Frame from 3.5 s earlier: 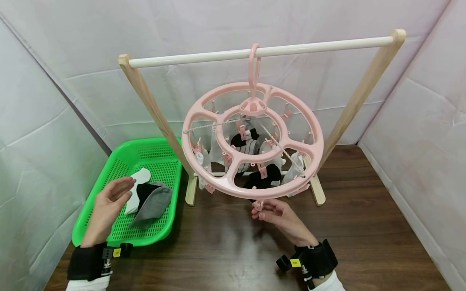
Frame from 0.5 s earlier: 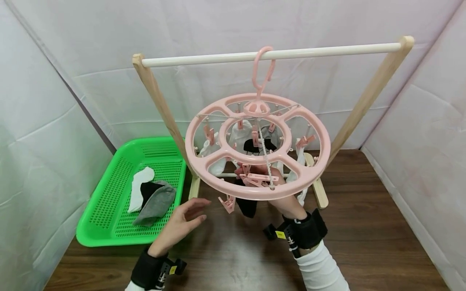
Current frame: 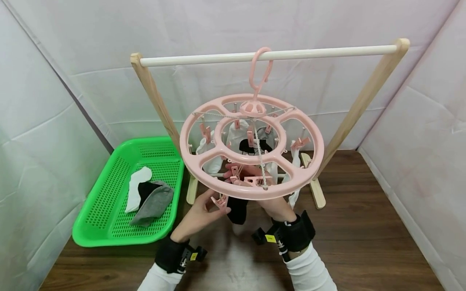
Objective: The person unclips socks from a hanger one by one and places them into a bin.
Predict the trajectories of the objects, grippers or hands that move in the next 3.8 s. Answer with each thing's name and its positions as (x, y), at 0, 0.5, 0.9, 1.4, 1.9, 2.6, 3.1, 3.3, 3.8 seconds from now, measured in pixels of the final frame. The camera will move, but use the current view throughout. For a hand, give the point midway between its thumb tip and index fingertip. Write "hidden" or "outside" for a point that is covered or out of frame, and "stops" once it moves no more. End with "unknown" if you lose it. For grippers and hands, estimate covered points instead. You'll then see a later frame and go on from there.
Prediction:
black sock: (237, 208) (240, 213) (240, 215) (238, 213) (214, 212) (206, 211) (198, 208) (193, 205) hidden
left hand: (232, 195) (239, 200) (241, 196) (235, 205) (217, 204) (208, 202) (199, 199) (194, 198) unknown

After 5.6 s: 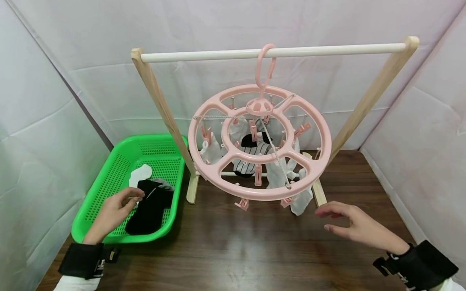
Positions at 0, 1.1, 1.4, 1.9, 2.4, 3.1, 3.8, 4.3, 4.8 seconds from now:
pink round clip hanger: (259, 140) (259, 140) (259, 140) (257, 140) (257, 140) (254, 141) (251, 141) stops
white sock: (300, 196) (300, 196) (300, 196) (300, 196) (300, 196) (300, 196) (283, 210) (279, 215) (266, 213)
left hand: (146, 194) (173, 204) (179, 205) (185, 207) (208, 207) (249, 206) (284, 199) (278, 196) unknown
right hand: (318, 218) (316, 168) (311, 166) (302, 165) (297, 164) (296, 175) (290, 180) (288, 183) (292, 182)

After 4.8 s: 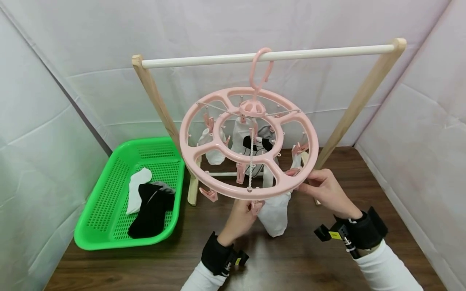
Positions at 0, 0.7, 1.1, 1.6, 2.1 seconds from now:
pink round clip hanger: (248, 141) (261, 141) stops
white sock: (268, 209) (251, 208) (235, 201) (222, 200) (205, 197)
right hand: (290, 179) (297, 178) (298, 185) (300, 192) (300, 195)

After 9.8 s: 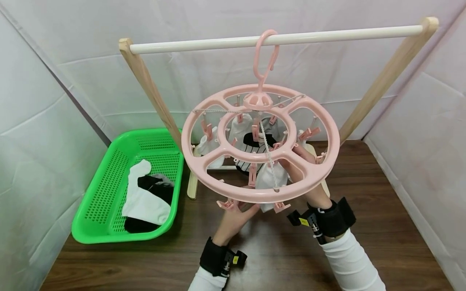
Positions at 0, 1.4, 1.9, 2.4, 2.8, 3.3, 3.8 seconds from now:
white sock: (271, 181) (268, 211) (256, 214) (244, 213) (227, 210) (202, 203) (180, 196)
left hand: (259, 193) (268, 199) (257, 201) (245, 202) (231, 201) (205, 191) (181, 186)

